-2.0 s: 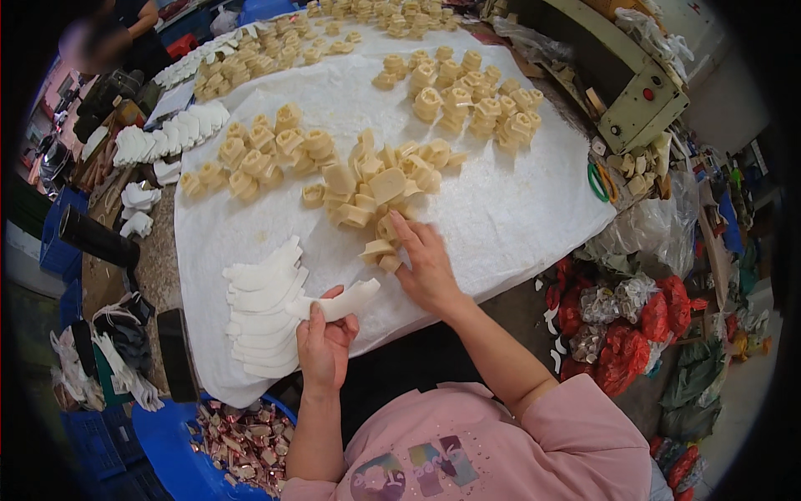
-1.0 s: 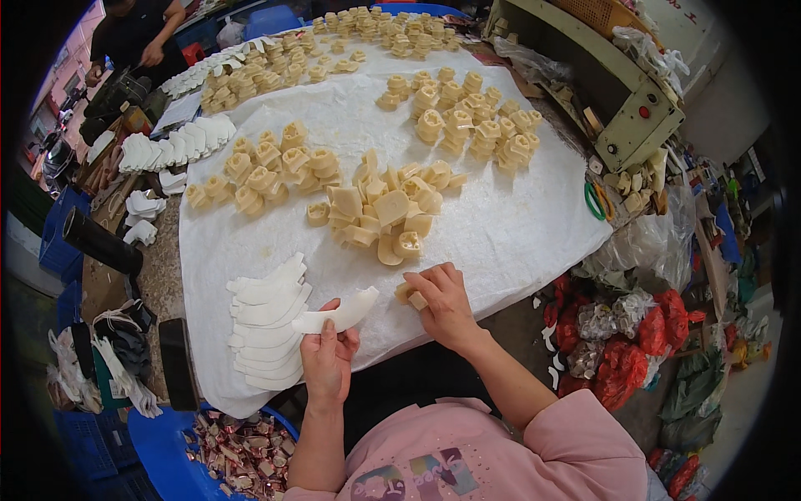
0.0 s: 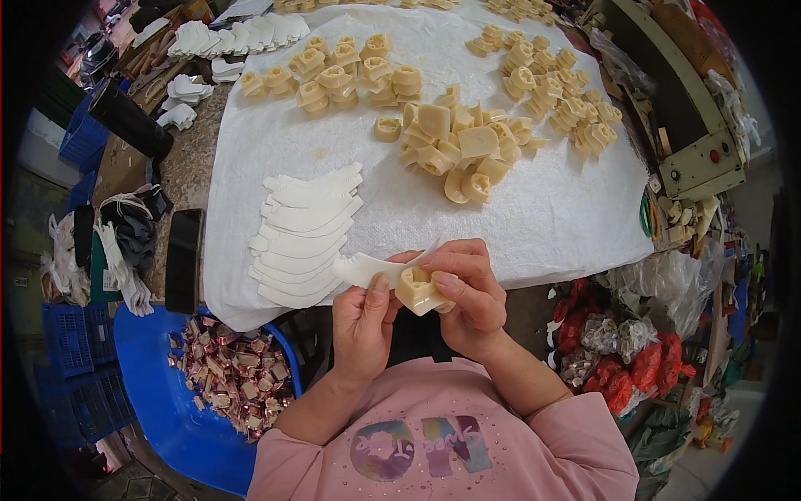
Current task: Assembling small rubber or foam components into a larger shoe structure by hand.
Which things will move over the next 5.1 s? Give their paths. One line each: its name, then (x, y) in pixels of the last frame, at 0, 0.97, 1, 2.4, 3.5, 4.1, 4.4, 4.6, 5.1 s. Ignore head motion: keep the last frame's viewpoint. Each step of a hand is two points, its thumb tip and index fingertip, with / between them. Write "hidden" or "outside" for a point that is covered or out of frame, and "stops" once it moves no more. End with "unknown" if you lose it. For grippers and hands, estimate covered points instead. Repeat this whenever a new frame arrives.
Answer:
curved white and metallic pink strip: (379, 272) (389, 281) (389, 281) hidden (436, 282) (424, 287) stops
beige plastic heel block: (418, 289) (405, 280) (404, 279) (403, 299) (425, 292) (408, 292) (414, 312) (414, 307) (415, 296)
left hand: (377, 277)/(405, 256) (374, 282)/(384, 272) (375, 283)/(384, 273) (414, 287)/(399, 294) (411, 302)/(414, 299) (404, 299)/(397, 302) (416, 314)/(409, 320) (418, 314)/(411, 319) (404, 291)/(387, 284)
right hand: (429, 288)/(433, 279) (430, 298)/(420, 287) (429, 298)/(418, 287) (418, 305)/(407, 294) (464, 288)/(439, 277) (434, 286)/(418, 264) (427, 316)/(410, 275) (414, 304)/(407, 275) (424, 289)/(409, 271)

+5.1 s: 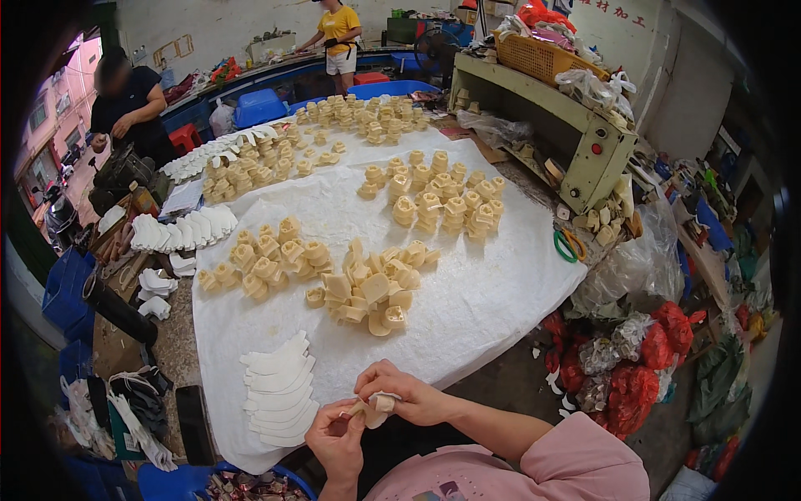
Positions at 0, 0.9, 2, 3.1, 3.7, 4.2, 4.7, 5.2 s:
curved white and metallic pink strip: (373, 406) (365, 413) (359, 416) (359, 421) (353, 400) (365, 417) (371, 405) (366, 401)
beige plastic heel block: (370, 413) (371, 418) (361, 416) (360, 422) (355, 403) (366, 410) (370, 408) (365, 402)
left hand: (361, 412)/(349, 412) (364, 413)/(355, 413) (351, 413)/(354, 386) (344, 416)/(342, 396) (379, 419)/(331, 373) (370, 417)/(355, 389) (387, 405)/(354, 395) (383, 395)/(346, 394)
right hand: (374, 407)/(358, 398) (369, 410)/(366, 403) (368, 430)/(350, 403) (363, 424)/(338, 409) (361, 402)/(354, 386) (366, 384)/(370, 391) (375, 384)/(362, 391) (369, 386)/(355, 383)

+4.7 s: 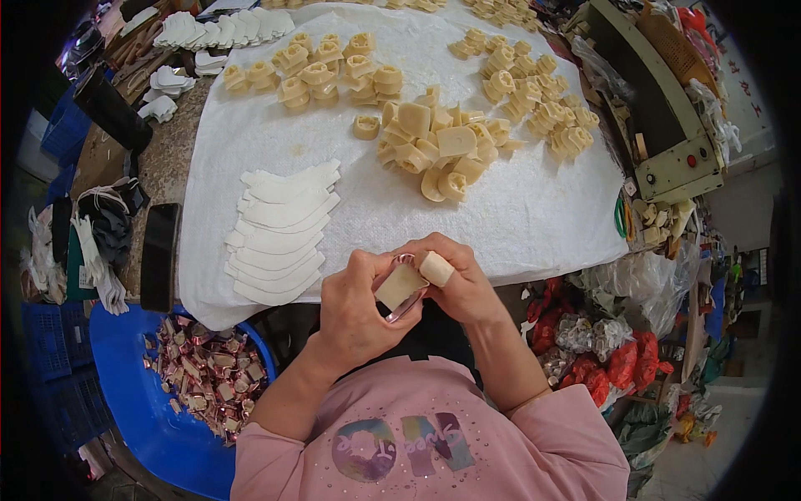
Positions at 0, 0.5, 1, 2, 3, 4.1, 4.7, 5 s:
curved white and metallic pink strip: (402, 283) (394, 274) (387, 255) (388, 274) (374, 279) (185, 342) hidden hidden
beige plastic heel block: (399, 286) (392, 276) (386, 259) (387, 271) (369, 278) (185, 342) hidden hidden
left hand: (418, 289)/(389, 263) (414, 274)/(375, 256) (372, 262)/(387, 266) (369, 278)/(372, 277) (360, 286)/(348, 272) (179, 346)/(175, 336) (267, 277)/(266, 253) (328, 257)/(328, 235)
right hand: (418, 256)/(395, 260) (407, 256)/(388, 246) (400, 263)/(381, 248) (390, 248)/(371, 265) (399, 267)/(387, 269) (348, 250)/(341, 231) (345, 197)/(340, 184) (330, 206)/(331, 200)

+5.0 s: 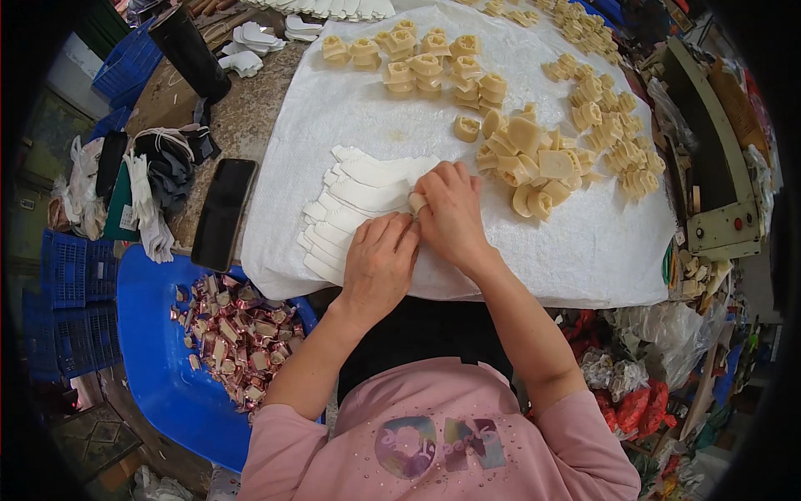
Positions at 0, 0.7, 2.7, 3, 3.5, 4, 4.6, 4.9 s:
curved white and metallic pink strip: (383, 170) (375, 173) (436, 256) (444, 255) (446, 262) (454, 276) (454, 273) (461, 272)
beige plastic heel block: (539, 204) (539, 204) (523, 242) (538, 237) (487, 276) (486, 289) (477, 274) (474, 271)
beige plastic heel block: (522, 203) (522, 203) (515, 221) stops
left hand: (410, 248)/(417, 227) (403, 253)/(411, 231) (425, 246)/(445, 237) (430, 245)/(449, 237) (448, 261)/(472, 250) (457, 275)/(478, 261) (452, 276)/(456, 270) (459, 281)/(462, 267)
right hand: (421, 198)/(423, 193) (406, 192)/(401, 177) (521, 257)/(525, 239) (529, 250)/(541, 228) (493, 283)/(511, 267) (491, 290)/(507, 279) (491, 298)/(489, 282) (484, 294)/(478, 282)

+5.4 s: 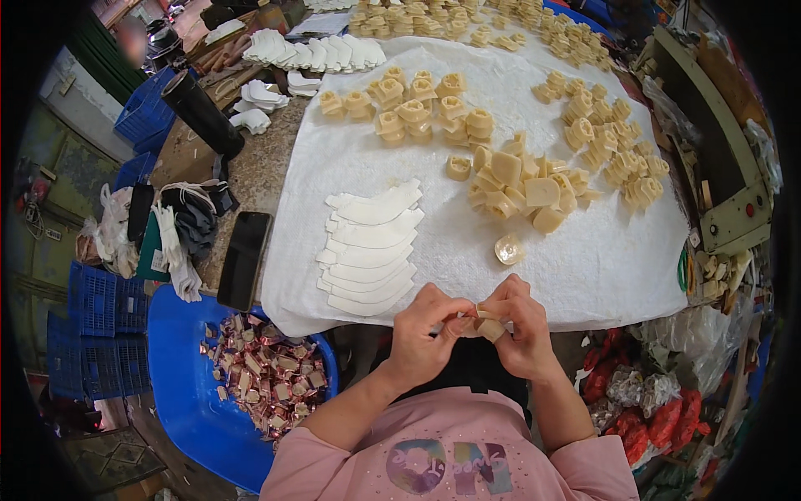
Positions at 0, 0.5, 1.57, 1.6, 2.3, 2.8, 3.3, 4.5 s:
curved white and metallic pink strip: (473, 318) (477, 328) (479, 316) (480, 316) (476, 335) (485, 310) (481, 315) (469, 320)
left hand: (473, 316)/(470, 308) (475, 325)/(472, 328) (466, 337)/(471, 335) (466, 336)/(471, 335) (470, 336)/(468, 338) (476, 319)/(470, 307) (481, 317)/(476, 309) (468, 321)/(480, 277)
right hand: (482, 325)/(482, 313) (488, 331)/(482, 316) (502, 322)/(483, 317) (500, 321)/(483, 316) (475, 332)/(469, 300) (488, 318)/(485, 302) (489, 309)/(495, 305) (477, 305)/(469, 301)

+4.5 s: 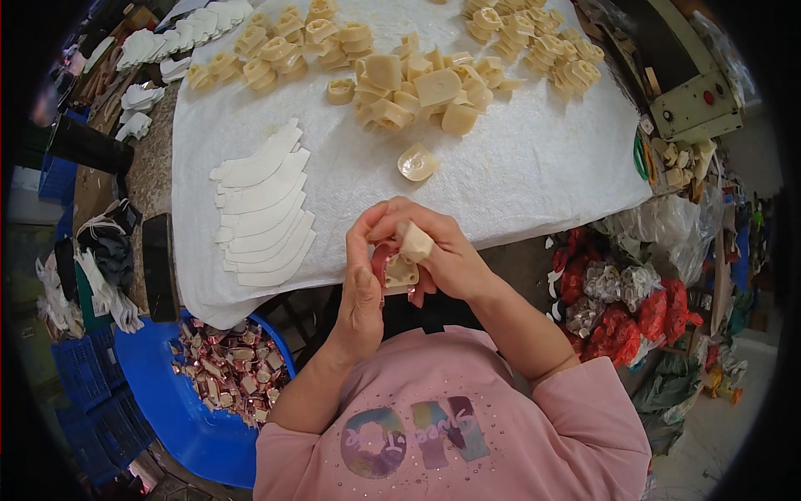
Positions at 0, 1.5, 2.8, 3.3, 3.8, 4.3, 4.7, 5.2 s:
curved white and metallic pink strip: (383, 263) (384, 236) (392, 242) (381, 237) (371, 241) (213, 308) hidden hidden
beige plastic heel block: (399, 271) (380, 240) (388, 246) (377, 242) (369, 245) (214, 310) hidden hidden
curved white strip: (259, 164) (259, 164) (259, 164) (259, 164) (259, 164) (259, 164) (259, 164) (264, 194)
left hand: (373, 269)/(386, 207) (404, 275)/(356, 196) (412, 248)/(374, 230) (395, 239)/(359, 225) (375, 264)/(363, 254) (217, 320)/(206, 305) (202, 348)/(184, 330) (300, 244)/(298, 221)
right hand: (389, 242)/(380, 239) (390, 247)/(392, 220) (406, 208)/(387, 221) (398, 220)/(382, 213) (371, 268)/(374, 235) (339, 192)/(323, 166) (328, 166)/(308, 145) (304, 206)/(290, 188)

